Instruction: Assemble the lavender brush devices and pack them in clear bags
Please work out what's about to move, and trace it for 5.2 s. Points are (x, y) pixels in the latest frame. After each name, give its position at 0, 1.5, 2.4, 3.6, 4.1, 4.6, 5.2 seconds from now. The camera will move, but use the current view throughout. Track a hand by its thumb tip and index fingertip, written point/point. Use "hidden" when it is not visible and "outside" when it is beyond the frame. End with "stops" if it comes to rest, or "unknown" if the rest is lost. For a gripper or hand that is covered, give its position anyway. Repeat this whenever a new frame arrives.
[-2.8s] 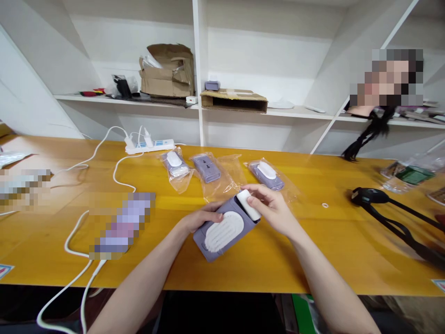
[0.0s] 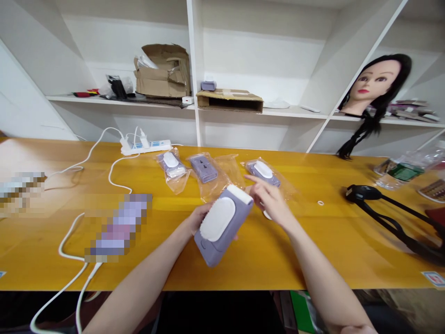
lavender brush device: (222, 225) (216, 227) (220, 226) (193, 191) (195, 194) (239, 193) (259, 182)
white lint roller: (239, 194) (238, 200) (242, 202) (189, 166) (194, 170) (232, 166) hidden
left hand: (217, 207)/(231, 212) (217, 204)/(217, 207) (222, 211)/(232, 201) (186, 176)/(181, 167) (190, 179)/(185, 171) unknown
right hand: (254, 183)/(244, 177) (262, 192)/(252, 186) (247, 192)/(239, 183) (224, 211)/(218, 197) (226, 208)/(221, 202) (245, 183)/(241, 180) (264, 174)/(263, 171)

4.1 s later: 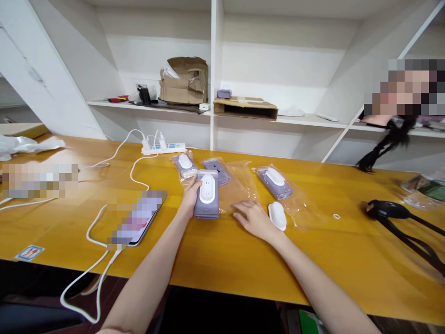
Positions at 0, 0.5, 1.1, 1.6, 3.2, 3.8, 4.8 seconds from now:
lavender brush device: (207, 196) (251, 198) (271, 189) (277, 187) (260, 202) (249, 219) (252, 207)
clear plastic bag: (243, 183) (243, 183) (243, 183) (250, 186) (225, 182) (223, 174) (220, 172)
white lint roller: (207, 173) (245, 171) hidden hidden (248, 169) (228, 190) (237, 182)
right hand: (236, 213)/(231, 206) (257, 189)/(253, 186) (277, 181)/(276, 178) (287, 178)/(281, 175) (265, 194)/(259, 186) (250, 206)/(241, 198) (253, 197)/(251, 195)

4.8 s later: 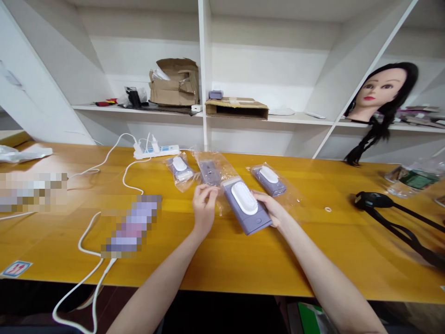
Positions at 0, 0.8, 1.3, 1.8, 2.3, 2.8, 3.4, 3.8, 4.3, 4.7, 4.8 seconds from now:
lavender brush device: (247, 205) (224, 207) (225, 190) (240, 203) (243, 188) (240, 186) (242, 182) stops
lavender brush device: (210, 172) (210, 172) (210, 172) (210, 172) (210, 172) (210, 172) (210, 172) (210, 172) (210, 177) (213, 183) (214, 185)
clear plastic bag: (214, 173) (208, 172) (217, 170) (239, 186) (243, 198) (240, 197) (245, 196) stops
white lint roller: (232, 182) (212, 181) hidden hidden hidden hidden hidden hidden hidden hidden hidden
left hand: (214, 190)/(218, 189) (206, 184)/(214, 182) (224, 192)/(229, 191) (237, 202)/(243, 201) (246, 214)/(244, 199) (245, 215)/(244, 201) (213, 195)/(213, 185) (205, 198)/(210, 195) (206, 193)/(208, 185) (200, 185)/(204, 187) (197, 186)/(203, 187)
right hand: (248, 196)/(246, 194) (235, 228)/(241, 185) (233, 214)/(234, 189) (238, 219)/(241, 186) (246, 198)/(255, 194) (249, 198)/(252, 187) (254, 202)/(254, 185) (218, 225)/(207, 225) (215, 197)/(217, 181) (215, 202)/(213, 186) (217, 202)/(213, 189)

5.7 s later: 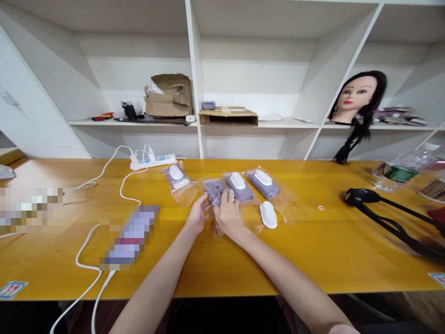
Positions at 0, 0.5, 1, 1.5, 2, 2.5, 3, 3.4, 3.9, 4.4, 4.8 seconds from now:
lavender brush device: (218, 195) (221, 212) (234, 232) (235, 232) (235, 233) (237, 234) (241, 236) (238, 238) stops
white oval brush head: (268, 214) (268, 214) (268, 214) (265, 213) (266, 215) (267, 218) (283, 220) (234, 228) stops
clear plastic bag: (216, 200) (211, 204) (202, 196) (195, 192) stops
left hand: (207, 193)/(212, 194) (200, 192)/(206, 190) (188, 188)/(189, 189) (215, 199)/(215, 193) (218, 204)/(221, 198) (221, 238)/(232, 206) (225, 242)/(235, 206) (225, 241)/(235, 206) (228, 239)/(235, 206) stops
right hand: (217, 206)/(224, 191) (227, 240)/(219, 223) (251, 257)/(244, 234) (274, 208)/(268, 203) (269, 214)/(265, 204) (272, 227)/(268, 207) (283, 228)/(288, 205) (243, 241)/(237, 215) (242, 239)/(237, 212) (242, 242)/(235, 229) (240, 240)/(233, 223)

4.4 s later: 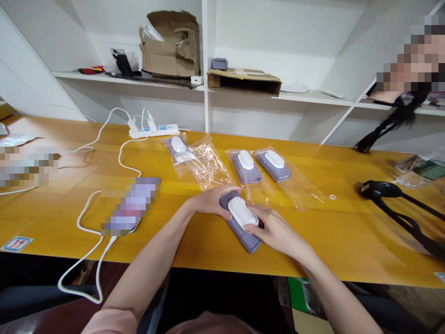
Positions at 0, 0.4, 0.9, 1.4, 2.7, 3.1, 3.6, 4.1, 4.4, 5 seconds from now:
lavender brush device: (242, 222) (242, 222) (242, 221) (239, 219) (235, 210) (235, 210) (235, 210) (238, 206) (237, 202) (238, 191)
white oval brush head: (243, 214) (242, 214) (243, 214) (239, 209) (237, 204) (237, 204) (237, 204) (240, 200) (241, 196) (241, 187)
clear plastic bag: (207, 164) (207, 164) (207, 164) (207, 164) (207, 164) (205, 165) (213, 160) (214, 156) (215, 158) (225, 169)
left hand: (232, 219)/(243, 190) (232, 219)/(243, 191) (231, 216)/(242, 189) (230, 219)/(241, 189) (226, 182)/(239, 184) (227, 188)/(233, 180) (222, 186)/(224, 189) (229, 185)/(234, 189) (227, 179)/(206, 153) (230, 180)/(241, 181)
right hand: (247, 225)/(240, 211) (246, 223)/(239, 205) (249, 229)/(249, 213) (244, 222)/(242, 212) (236, 226)/(252, 197) (235, 227)/(251, 198) (235, 226)/(252, 198) (237, 221)/(256, 194) (235, 219)/(257, 194) (231, 208)/(261, 182)

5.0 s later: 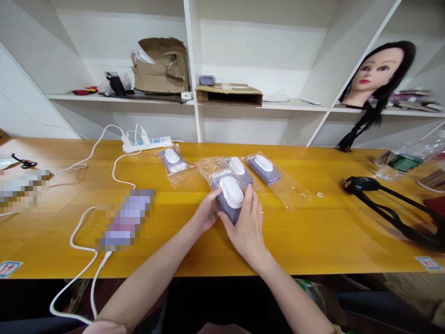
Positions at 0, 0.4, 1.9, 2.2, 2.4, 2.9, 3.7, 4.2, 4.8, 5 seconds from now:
lavender brush device: (229, 196) (225, 200) (228, 188) (221, 192) (223, 187) (211, 184) stops
white oval brush head: (232, 191) (226, 191) (227, 177) (219, 180) (223, 176) (211, 175) (216, 174) (214, 176) stops
clear plastic bag: (216, 175) (215, 175) (230, 210) (223, 210) (225, 204) (215, 202) (215, 202) (217, 204) stops
right hand: (223, 212)/(249, 185) (234, 194)/(230, 179) (240, 201)/(240, 190) (233, 205)/(233, 199) (236, 200)/(236, 199) (243, 207)/(228, 201) (240, 210)/(226, 210) (239, 210)/(224, 209) (239, 198)/(232, 196) (232, 204)/(226, 200)

